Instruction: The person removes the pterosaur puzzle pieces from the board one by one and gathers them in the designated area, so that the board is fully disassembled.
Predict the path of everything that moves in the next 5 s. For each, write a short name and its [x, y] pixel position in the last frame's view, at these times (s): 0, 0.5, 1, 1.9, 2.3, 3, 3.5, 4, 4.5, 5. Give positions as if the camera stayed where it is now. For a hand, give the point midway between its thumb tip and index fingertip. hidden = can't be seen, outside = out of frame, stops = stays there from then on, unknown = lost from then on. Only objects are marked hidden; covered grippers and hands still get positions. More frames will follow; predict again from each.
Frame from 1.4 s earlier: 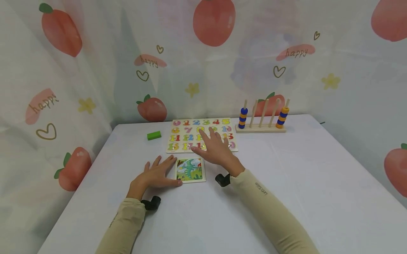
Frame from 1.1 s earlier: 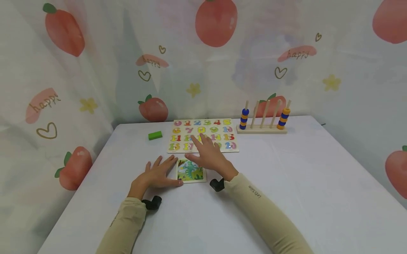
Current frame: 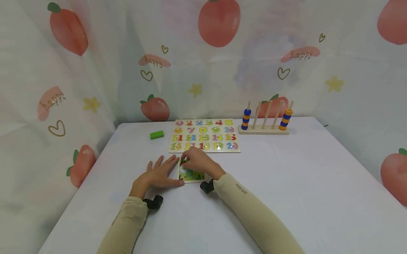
jigsaw piece with dark green foliage: [183, 162] [183, 162] [183, 162] [185, 160] [186, 159] [204, 155] [221, 151] [235, 150] [245, 146] [251, 144]
right hand: [189, 163] [189, 164] [189, 163] [193, 159] [196, 156] [213, 150] [230, 147] [243, 144] [254, 141] [260, 140]

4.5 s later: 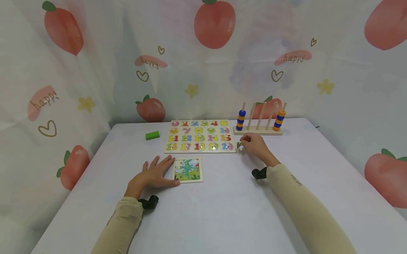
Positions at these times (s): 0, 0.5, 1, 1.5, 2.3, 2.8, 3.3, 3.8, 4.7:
jigsaw piece with dark green foliage: [240, 146] [246, 144] [250, 145] [250, 145] hidden hidden [251, 145] stops
right hand: [248, 141] [255, 140] [259, 141] [260, 140] [248, 136] [235, 139] [224, 141] [211, 148] [192, 160]

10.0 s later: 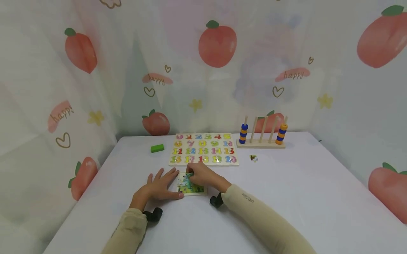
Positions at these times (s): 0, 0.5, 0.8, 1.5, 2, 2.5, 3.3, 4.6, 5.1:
jigsaw piece with teal pterosaur pattern: [189, 176] [189, 176] [190, 175] [206, 161] [219, 156] [235, 152] [256, 150] [267, 158] [265, 158]
right hand: [196, 176] [196, 176] [197, 175] [214, 160] [228, 154] [245, 149] [266, 148] [279, 157] [277, 158]

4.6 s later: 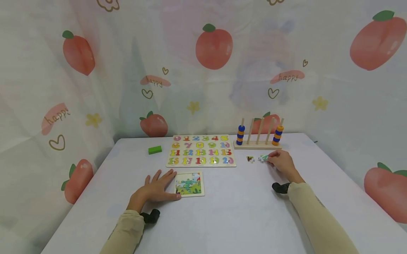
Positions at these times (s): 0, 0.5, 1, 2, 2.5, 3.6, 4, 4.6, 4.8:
right hand: [275, 158] [273, 158] [273, 159] [262, 150] [243, 152] [205, 170] [201, 178] stops

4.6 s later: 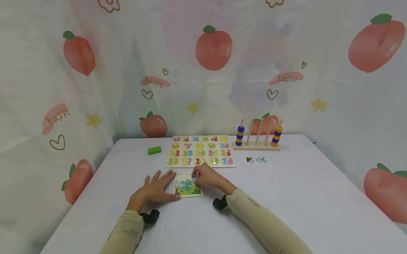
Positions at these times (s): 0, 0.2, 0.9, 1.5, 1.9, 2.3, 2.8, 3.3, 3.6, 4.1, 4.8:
pale blue jigsaw piece: [195, 179] [194, 178] [195, 176] [197, 174] [201, 171] [209, 167] [222, 160] [235, 157] [243, 157] [256, 157] [269, 159]
right hand: [201, 181] [201, 180] [204, 174] [205, 170] [210, 168] [217, 163] [230, 157] [243, 153] [251, 152] [264, 153] [278, 155]

